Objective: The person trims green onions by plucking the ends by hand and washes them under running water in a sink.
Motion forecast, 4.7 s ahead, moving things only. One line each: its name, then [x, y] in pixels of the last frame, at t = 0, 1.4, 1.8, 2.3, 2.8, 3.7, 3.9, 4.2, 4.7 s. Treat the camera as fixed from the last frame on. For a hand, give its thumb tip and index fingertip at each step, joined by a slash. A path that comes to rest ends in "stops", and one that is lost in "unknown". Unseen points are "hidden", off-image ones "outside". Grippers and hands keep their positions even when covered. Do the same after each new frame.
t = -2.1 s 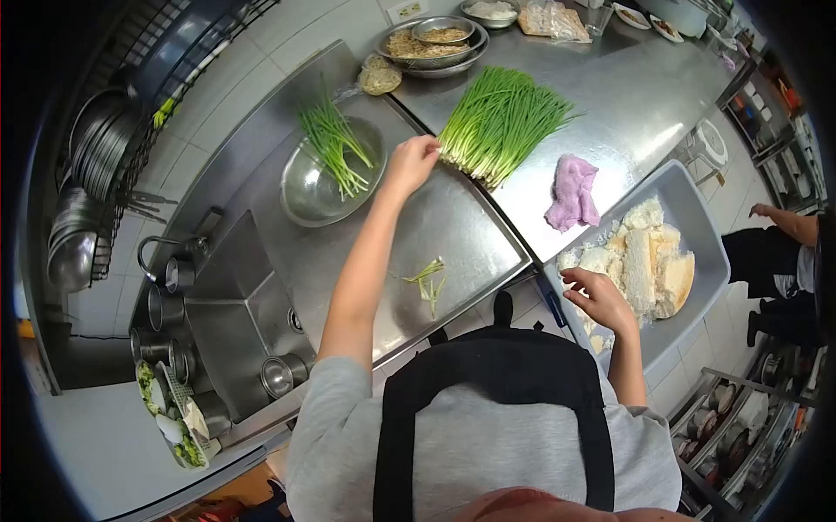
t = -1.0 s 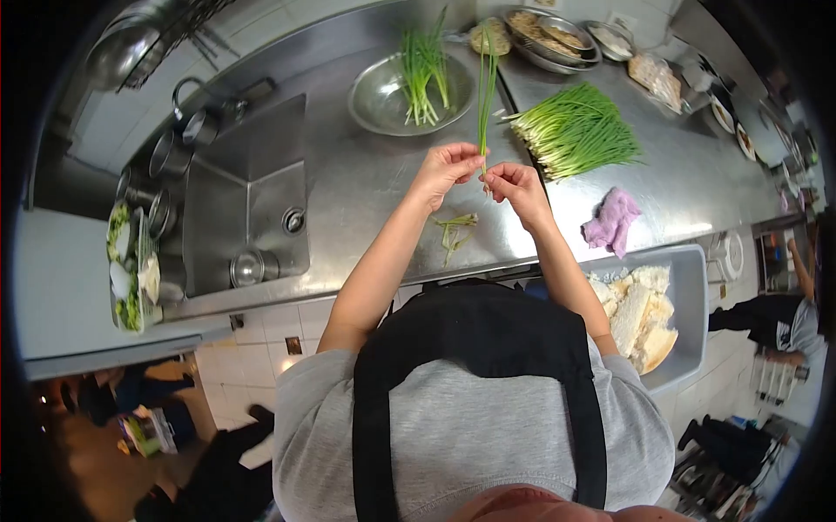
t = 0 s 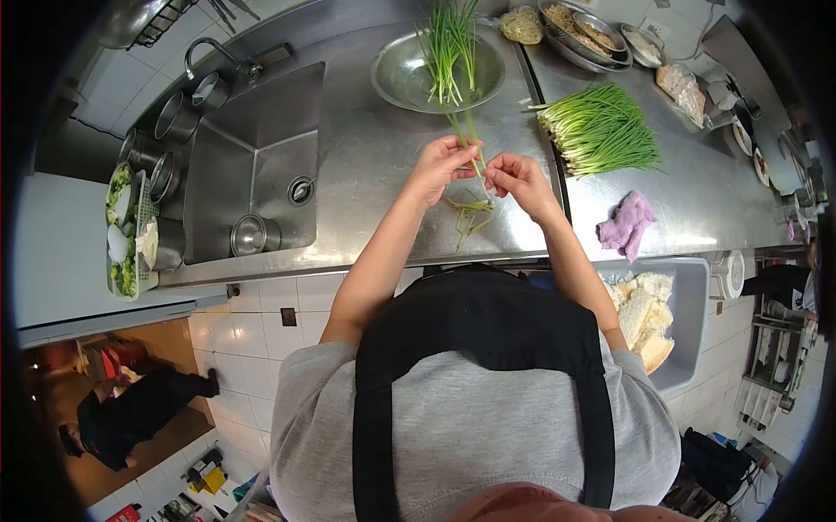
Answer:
bunch of green onions: [466, 137] [414, 127] [422, 132] [422, 128] [431, 130] [427, 130] [423, 130] [412, 130] [408, 134]
left hand: [477, 150]/[478, 147] [456, 157]/[459, 141] [459, 159]/[462, 143] [453, 154]/[456, 140] [462, 156]/[461, 144] [458, 149]/[459, 150] [455, 146]/[452, 146] [457, 150]/[448, 147] [440, 143]/[433, 137]
right hand: [489, 171]/[488, 176] [488, 171]/[491, 171] [474, 169]/[473, 172] [467, 163]/[471, 159] [469, 161]/[470, 155] [473, 153]/[472, 155] [469, 163]/[469, 162] [465, 166]/[464, 168] [489, 173]/[488, 177]

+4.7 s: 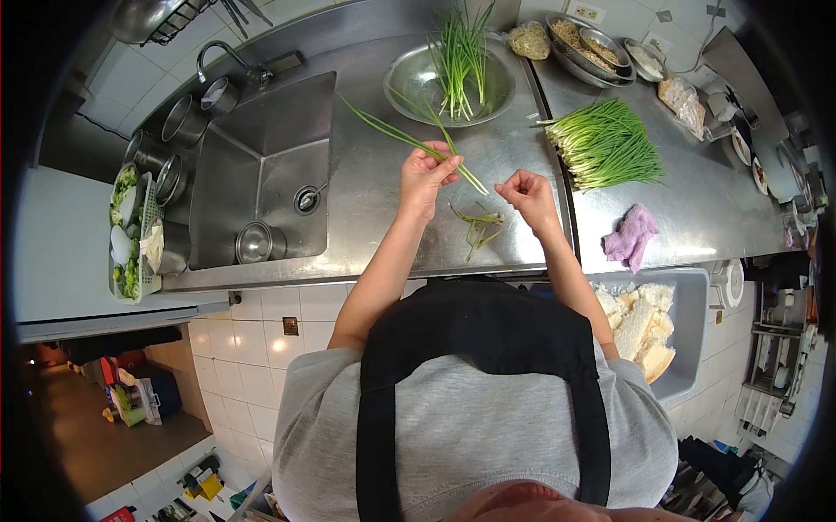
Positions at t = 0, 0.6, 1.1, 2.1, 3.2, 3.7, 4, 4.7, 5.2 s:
bunch of green onions: [425, 146] [430, 148] [428, 155] [430, 144] [426, 152] [408, 155] [422, 145] [426, 141] [441, 140]
left hand: [456, 156]/[449, 151] [471, 161]/[469, 151] [476, 170]/[472, 169] [477, 169]/[474, 165] [471, 175]/[470, 169] [436, 166]/[438, 163] [440, 158]/[446, 154] [453, 144]/[465, 145] [468, 152]/[480, 155]
right hand: [502, 186]/[500, 191] [483, 178]/[481, 180] [510, 188]/[506, 189] [489, 186]/[486, 186] [493, 183]/[493, 186] [505, 226]/[507, 217] [516, 226]/[510, 218] [584, 166]/[585, 169] [580, 142]/[582, 152]

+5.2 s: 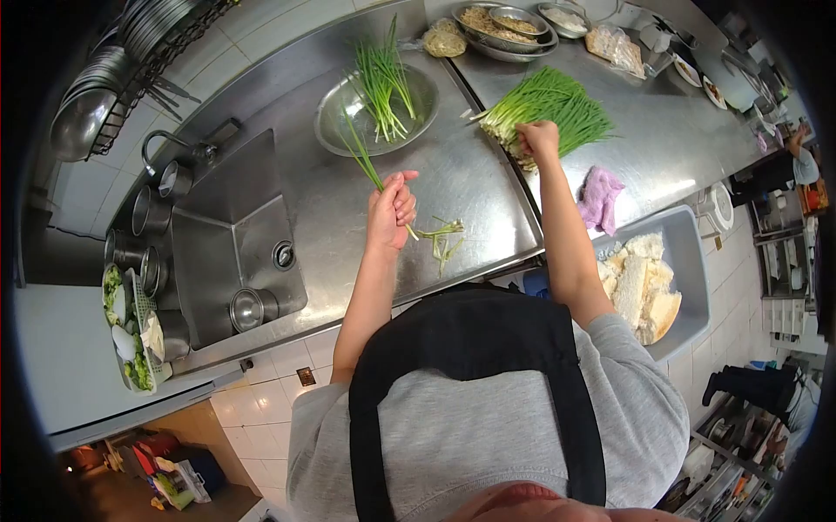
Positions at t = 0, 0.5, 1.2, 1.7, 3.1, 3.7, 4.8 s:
bunch of green onions: [372, 174] [401, 164] [384, 175] [352, 181] [367, 182] [508, 154] [330, 169]
green onion: hidden [443, 159] [414, 160] [368, 174] hidden hidden hidden
green onion: hidden hidden hidden hidden [553, 130] [545, 118] [361, 156]
left hand: [400, 176]/[414, 175] [435, 177]/[440, 173] [421, 177]/[423, 175] [376, 177]/[380, 174] [401, 184]/[411, 182] [519, 159]/[517, 170] [364, 160]/[361, 164]
right hand: [517, 124]/[522, 133] [449, 193]/[454, 201] [435, 187]/[435, 191] [444, 186]/[447, 192] [551, 151]/[556, 163] [533, 152]/[530, 158] [421, 197]/[422, 199]

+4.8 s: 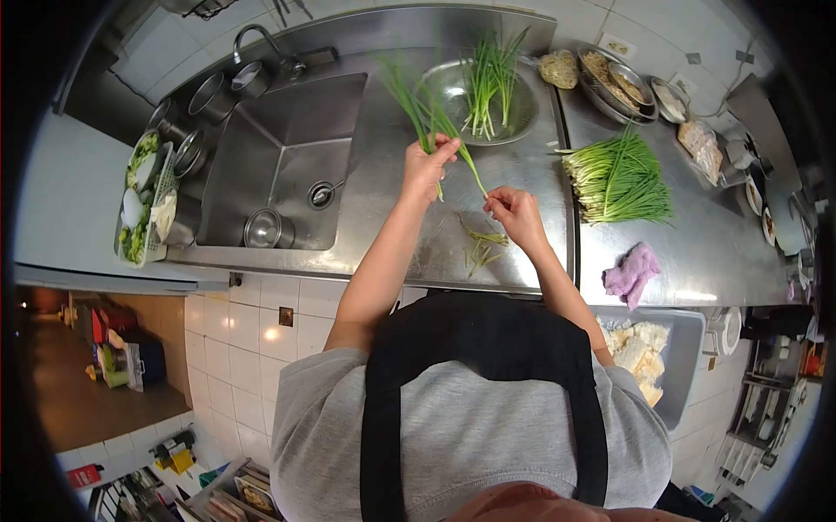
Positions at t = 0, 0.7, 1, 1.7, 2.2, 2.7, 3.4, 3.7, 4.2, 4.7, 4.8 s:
bunch of green onions: [422, 133] [427, 138] [434, 140] [434, 141] [433, 141] [433, 142] [442, 139] [453, 143] [461, 148] [501, 146] [494, 145]
green onion: [455, 136] [457, 136] [462, 143] [463, 146] [462, 145] [463, 148] [471, 148] [479, 150] hidden hidden hidden
green onion: hidden hidden hidden hidden hidden hidden hidden hidden [616, 169] [520, 144] [514, 144]
left hand: [457, 141]/[452, 143] [463, 147]/[458, 149] [476, 157]/[467, 151] [476, 160]/[471, 151] [475, 158]/[469, 150] [477, 160]/[470, 153] [483, 159]/[478, 156] [488, 160]/[485, 162] [480, 153]/[484, 161] [535, 168]/[533, 164] [528, 170]/[525, 166]
right hand: [490, 198]/[490, 201] [488, 192]/[487, 196] [487, 199]/[487, 203] [486, 200]/[481, 207] [491, 205]/[488, 206] [491, 206]/[489, 208] [496, 202]/[492, 207] [500, 207]/[498, 217] [607, 200]/[614, 201] [532, 196]/[533, 198] [525, 195]/[527, 197]

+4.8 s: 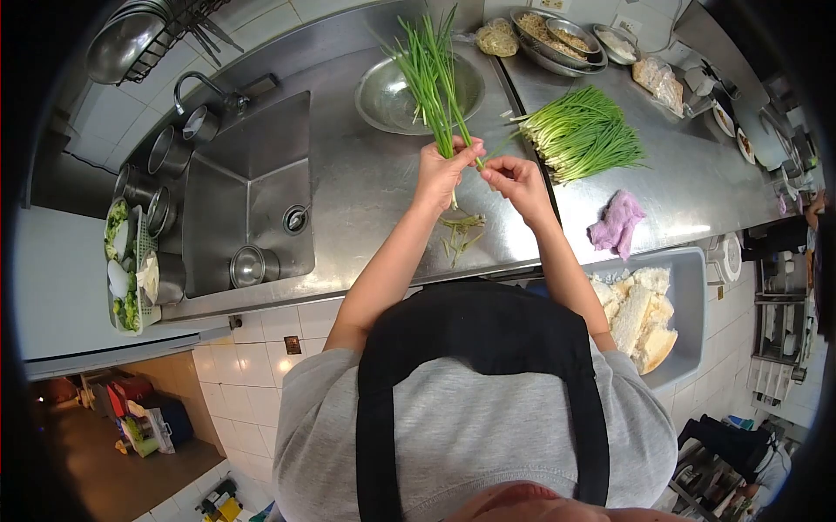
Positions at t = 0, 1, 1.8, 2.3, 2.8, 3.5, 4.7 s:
bunch of green onions: [441, 130] [423, 142] [404, 145] [410, 148] [423, 149] [420, 148] [430, 141]
green onion: [461, 124] [452, 148] hidden hidden hidden hidden hidden
left hand: [481, 147]/[479, 143] [446, 134]/[460, 131] [429, 140]/[441, 145] [442, 149]/[452, 154] [457, 153]/[464, 157] [454, 154]/[460, 160] [466, 179]/[464, 177]
right hand: [485, 173]/[488, 174] [487, 193]/[484, 194] [494, 195]/[496, 188] [550, 142]/[555, 150] [552, 135]/[555, 142] [557, 122]/[558, 129] [525, 100]/[527, 103]

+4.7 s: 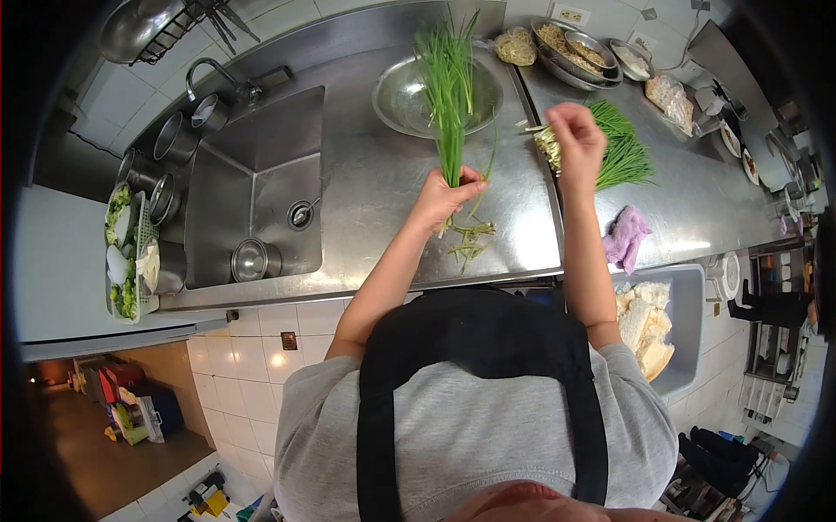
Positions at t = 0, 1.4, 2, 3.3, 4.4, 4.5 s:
bunch of green onions: [451, 146] [451, 148] [451, 139] [447, 140] [426, 140] [423, 140]
green onion: hidden [588, 154] [481, 132] hidden hidden hidden
green onion: hidden hidden hidden [555, 149] [464, 136] [458, 138]
left hand: [484, 187]/[482, 185] [484, 159]/[491, 157] [494, 160]/[487, 160] [486, 154]/[487, 158] [469, 158]/[461, 153] [466, 157]/[458, 152]
right hand: [549, 114]/[551, 117] [567, 179]/[570, 184] [493, 197]/[494, 199] [525, 176]/[520, 183] [477, 193]/[470, 193] [482, 196]/[475, 196]

